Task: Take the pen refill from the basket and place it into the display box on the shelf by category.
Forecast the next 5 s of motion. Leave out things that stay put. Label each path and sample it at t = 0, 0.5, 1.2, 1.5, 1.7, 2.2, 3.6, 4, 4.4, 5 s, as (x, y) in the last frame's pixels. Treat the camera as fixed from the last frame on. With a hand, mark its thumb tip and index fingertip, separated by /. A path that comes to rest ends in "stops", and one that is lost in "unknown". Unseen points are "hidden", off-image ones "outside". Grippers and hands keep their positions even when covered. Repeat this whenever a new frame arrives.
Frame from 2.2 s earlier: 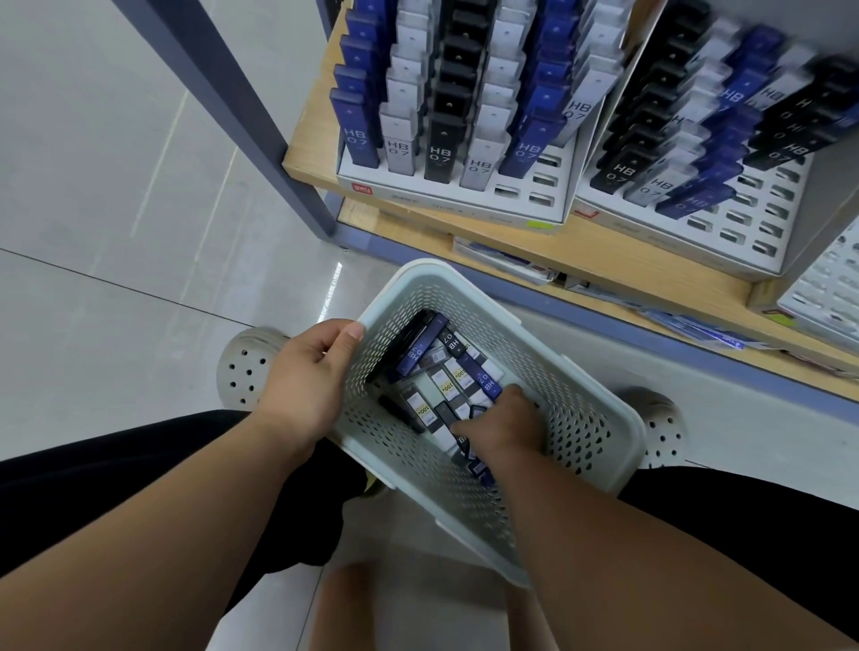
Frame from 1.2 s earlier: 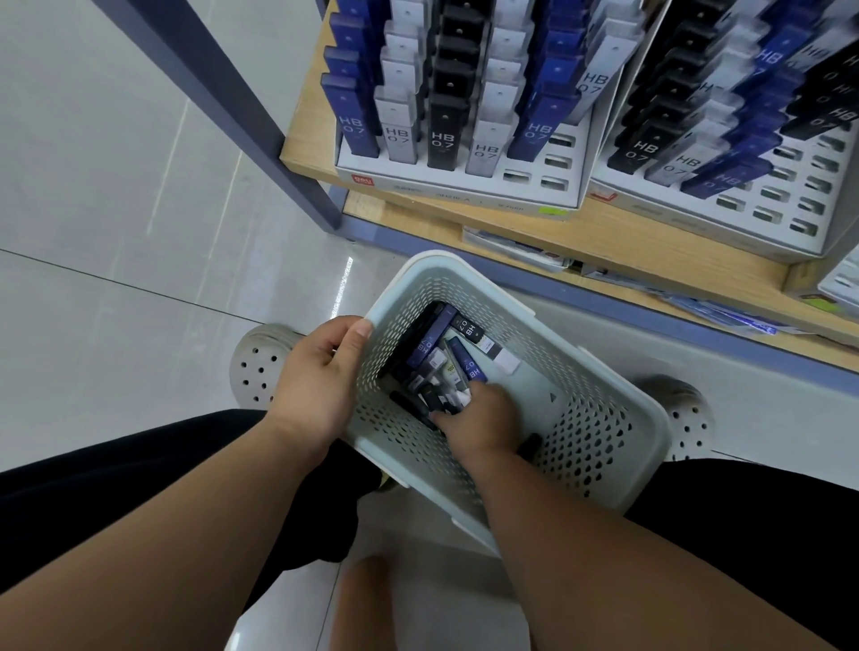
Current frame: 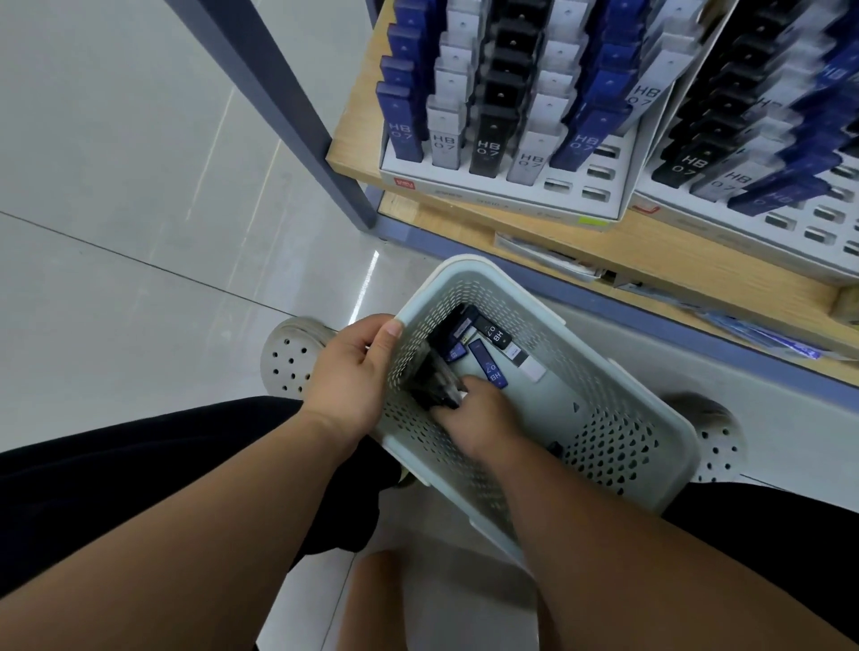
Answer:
pale green plastic basket: (526, 409) (531, 414) (530, 417) (528, 415) (521, 416) (510, 424) (513, 394) stops
bunch of refill cases: (443, 389) (444, 400) (454, 414) (463, 416) (478, 415) (531, 382) hidden hidden hidden hidden
blue refill case: hidden hidden hidden hidden hidden (456, 400) hidden outside outside outside
left hand: (393, 318)/(412, 334) (391, 318)/(412, 331) (392, 316)/(411, 333) (392, 317)/(408, 336) (390, 315)/(409, 333) (408, 341)/(429, 354) unknown
right hand: (438, 408)/(446, 402) (423, 411)/(430, 406) (429, 434)/(429, 403) (428, 444)/(439, 410) (435, 442)/(456, 391) (499, 359)/(490, 359) unknown

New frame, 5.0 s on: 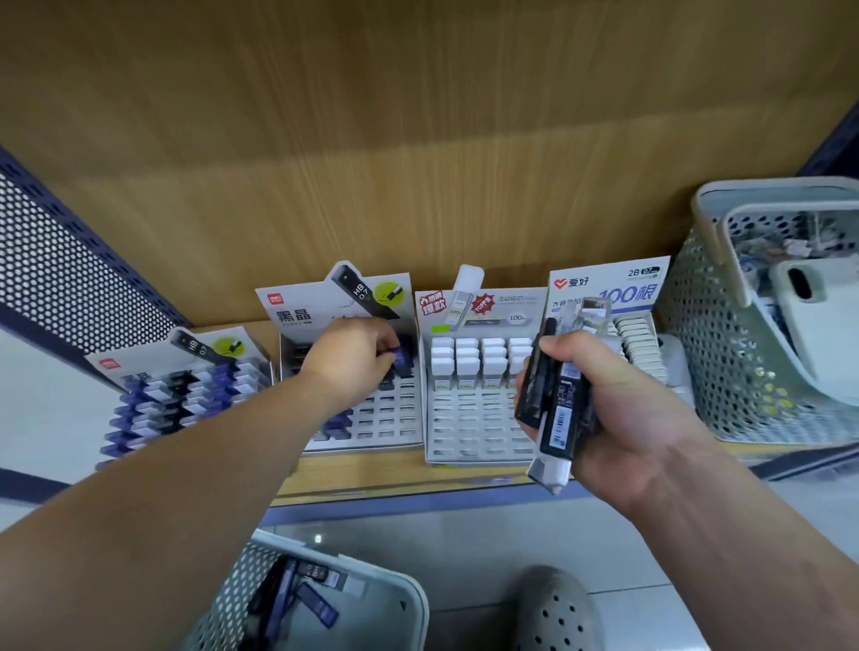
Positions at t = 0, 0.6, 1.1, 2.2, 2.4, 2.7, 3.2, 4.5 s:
bunch of refill cases: (560, 396) (550, 397) (499, 410) (466, 394) (442, 399) (433, 414) (434, 416) (485, 415)
black refill case: (536, 375) (525, 376) (475, 390) (367, 373) (337, 375) (346, 393) (370, 374) (381, 388)
black refill case with barcode: (562, 413) (550, 414) (495, 426) (450, 400) (427, 405) (419, 423) (422, 434) (473, 426)
left hand: (391, 350)/(393, 344) (393, 356)/(398, 358) (453, 353)/(459, 350) (357, 386)/(354, 386) (329, 398)/(316, 393) (338, 426)/(309, 413) (345, 397)/(341, 399) (372, 390)/(376, 383)
right hand: (530, 344)/(526, 352) (517, 347)/(516, 355) (465, 365)/(463, 371) (425, 346)/(434, 354) (405, 351)/(416, 357) (391, 364)/(401, 362) (387, 371)/(393, 365) (445, 370)/(448, 364)

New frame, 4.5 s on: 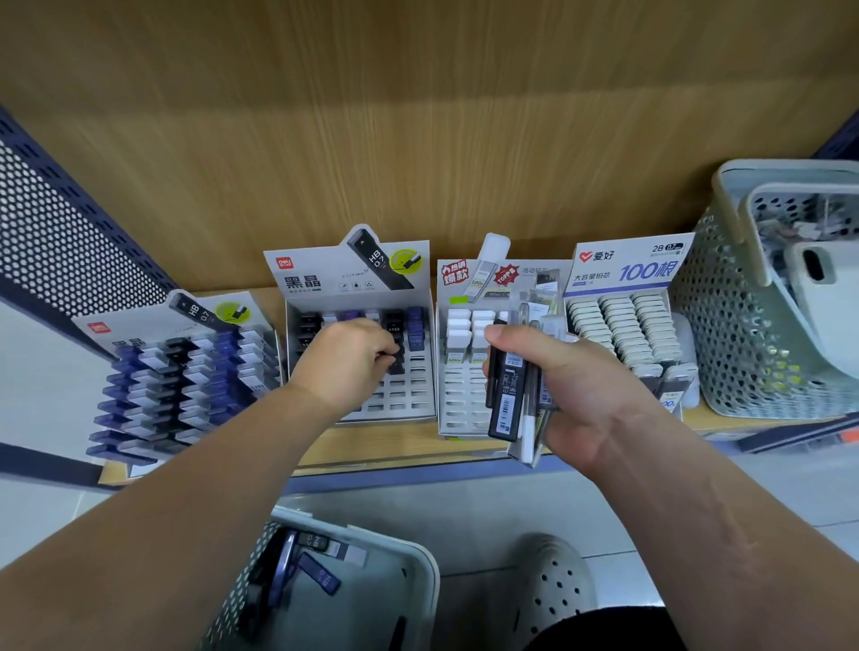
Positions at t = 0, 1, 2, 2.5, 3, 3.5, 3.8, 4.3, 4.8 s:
bunch of refill cases: (519, 387) (510, 372) (499, 373) (540, 380) (539, 384) (510, 386) (501, 418) (495, 410) (461, 400)
black refill case with barcode: (507, 397) (477, 345) (362, 342) (380, 369) (393, 369) hidden hidden hidden hidden
pale grey HB refill case: hidden hidden hidden hidden (519, 374) (491, 368) (462, 393) (428, 363) (378, 344)
black refill case: hidden hidden hidden hidden hidden hidden (475, 432) (469, 407) (438, 401)
left hand: (385, 362)/(390, 355) (473, 368)/(476, 354) (368, 340)/(371, 349) (380, 362)/(380, 360) (382, 362)/(378, 375) (490, 334)/(493, 337) (466, 351)/(475, 358) (410, 324)/(416, 325) (364, 300)/(355, 298)
right hand: (481, 340)/(480, 335) (492, 289)/(473, 326) (465, 328)/(468, 331) (506, 333)/(507, 337) (508, 337)/(513, 336) (478, 342)/(473, 341) (446, 392)/(446, 395) (440, 384)/(443, 378) (403, 370)/(416, 366)

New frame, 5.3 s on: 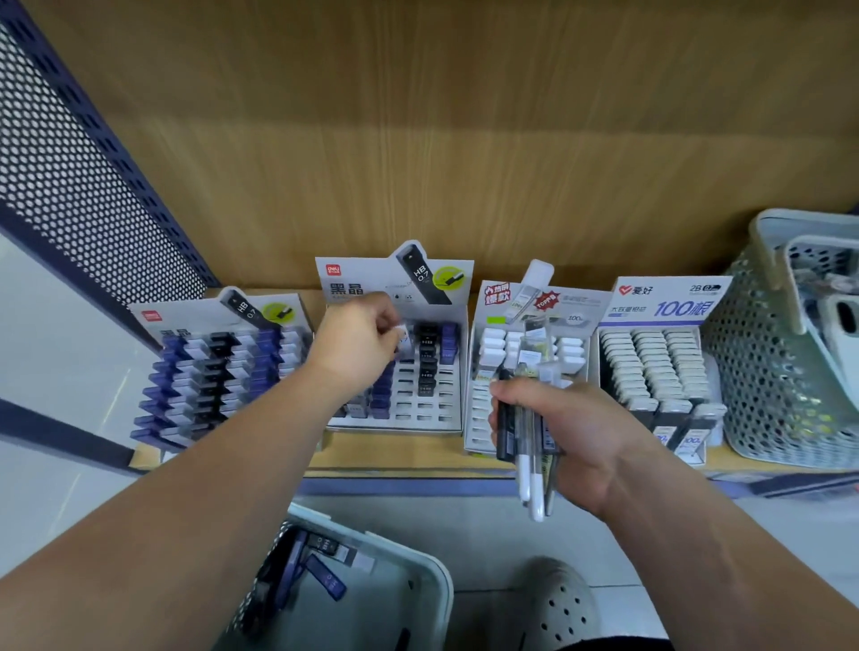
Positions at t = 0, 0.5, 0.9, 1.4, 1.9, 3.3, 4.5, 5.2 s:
bunch of refill cases: (529, 423) (527, 419) (527, 409) (532, 404) (535, 404) (576, 416) (596, 401) (676, 435)
black refill case: (506, 423) (505, 419) (505, 398) (512, 387) (510, 395) (433, 396) stops
clear refill case with white cap: hidden hidden hidden hidden (521, 420) (560, 429) (575, 413) (591, 410)
left hand: (396, 329)/(395, 329) (404, 347)/(404, 345) (421, 332)/(424, 333) (503, 397)/(501, 403) (510, 408)/(506, 406) (427, 384)/(420, 399) (575, 428)/(565, 437) (568, 432)/(569, 437)
right hand: (482, 393)/(487, 394) (482, 392)/(485, 390) (491, 376)/(494, 375) (504, 363)/(506, 365) (510, 368)/(506, 378) (543, 383)/(551, 374) (575, 345)/(576, 347) (674, 370)/(664, 386)

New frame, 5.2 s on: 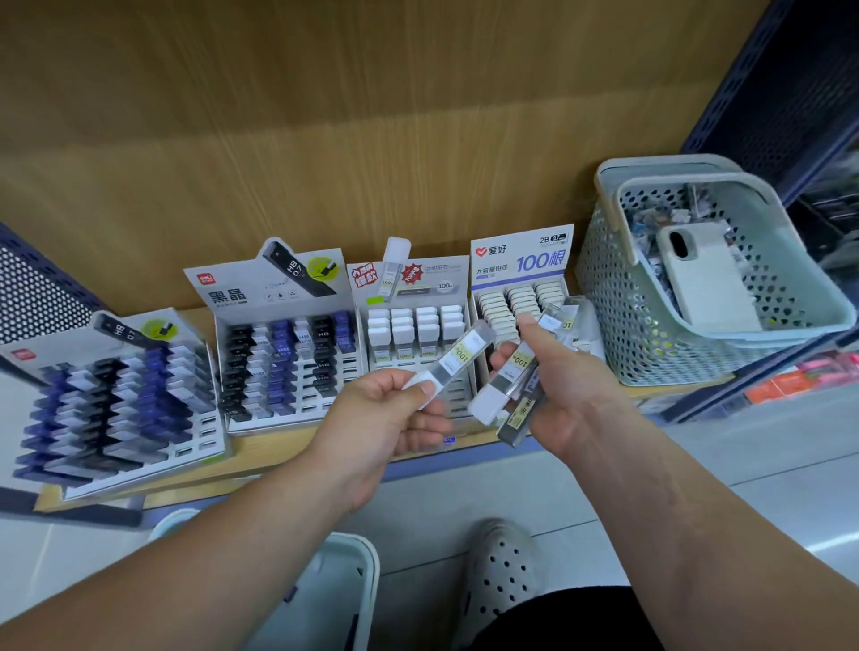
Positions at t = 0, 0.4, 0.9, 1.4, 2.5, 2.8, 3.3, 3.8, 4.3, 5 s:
bunch of refill cases: (523, 370) (512, 358) (506, 356) (498, 355) (510, 351) (511, 352) (511, 351) (507, 350) (500, 341) (471, 347)
clear refill case with white cap: (450, 364) (363, 351) (371, 346) (382, 343) hidden hidden hidden hidden hidden hidden
clear refill case with white cap: (506, 377) (494, 368) (486, 364) (479, 363) (383, 332) (392, 347) (402, 342) (407, 343) hidden hidden
pale grey HB refill case: hidden hidden hidden hidden hidden hidden hidden hidden (482, 337) (439, 341)
left hand: (431, 387)/(434, 392) (350, 345)/(354, 350) (368, 346)/(369, 332) (379, 350)/(383, 337) (368, 325)/(371, 323) (391, 338)/(381, 342) (402, 332)/(393, 339) (408, 354)/(406, 333) (499, 359)/(464, 349) (422, 360)/(435, 372)
right hand: (513, 313)/(508, 330) (500, 303)/(500, 319) (493, 299)/(490, 313) (485, 297)/(478, 310) (491, 311)/(486, 313) (491, 310)/(486, 313) (489, 311)/(487, 313) (488, 309)/(483, 313) (493, 291)/(475, 303) (438, 299)/(446, 310)

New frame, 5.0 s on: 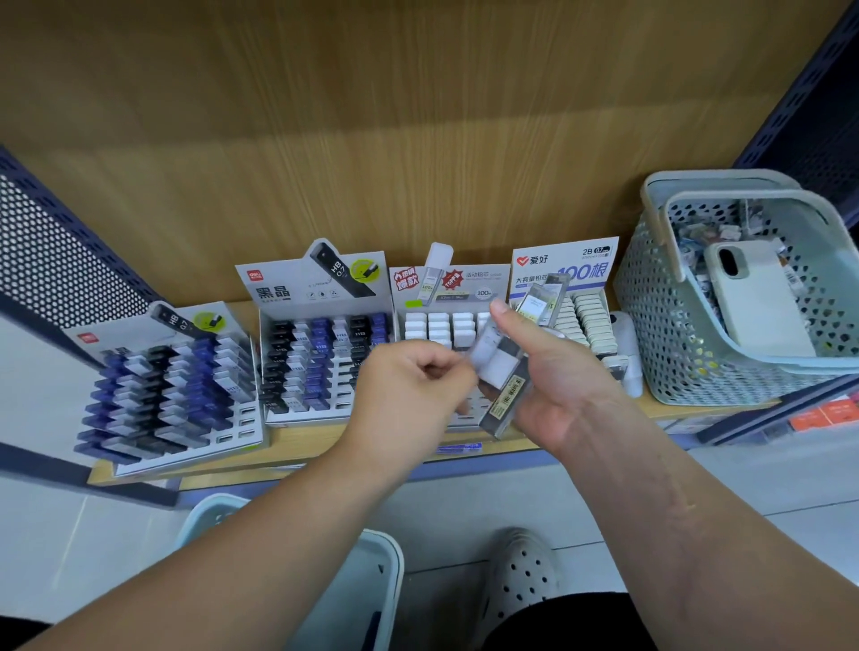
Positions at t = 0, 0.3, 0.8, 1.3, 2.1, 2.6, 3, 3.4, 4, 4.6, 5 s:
bunch of refill cases: (513, 357) (468, 353) (397, 361) (425, 360) (428, 361) (426, 360) (446, 385) (517, 391) (559, 381) (564, 371) (572, 368)
pale grey HB refill case: (482, 349) (422, 349) (324, 353) (330, 350) (337, 347) hidden hidden hidden hidden hidden hidden
clear refill case with white cap: (517, 336) (463, 334) (391, 344) (422, 341) (424, 342) (419, 343) (426, 362) (449, 328) (484, 383) (469, 337) (469, 347)
left hand: (463, 366)/(476, 380) (406, 375)/(412, 371) (308, 339)/(308, 325) (325, 344)/(322, 340) (331, 334)/(336, 341) (355, 313)/(362, 316) (426, 335)/(422, 343) (437, 309)/(426, 306) (497, 384)/(523, 335) (467, 332)/(467, 327) (468, 342)/(469, 338)
right hand: (482, 307)/(490, 319) (426, 327)/(436, 314) (356, 338)/(363, 337) (389, 328)/(395, 324) (388, 333)/(394, 331) (413, 350)/(396, 335) (422, 364)/(401, 352) (483, 355)/(471, 363) (512, 353)/(518, 357) (542, 333)/(535, 334) (552, 333)/(545, 330)

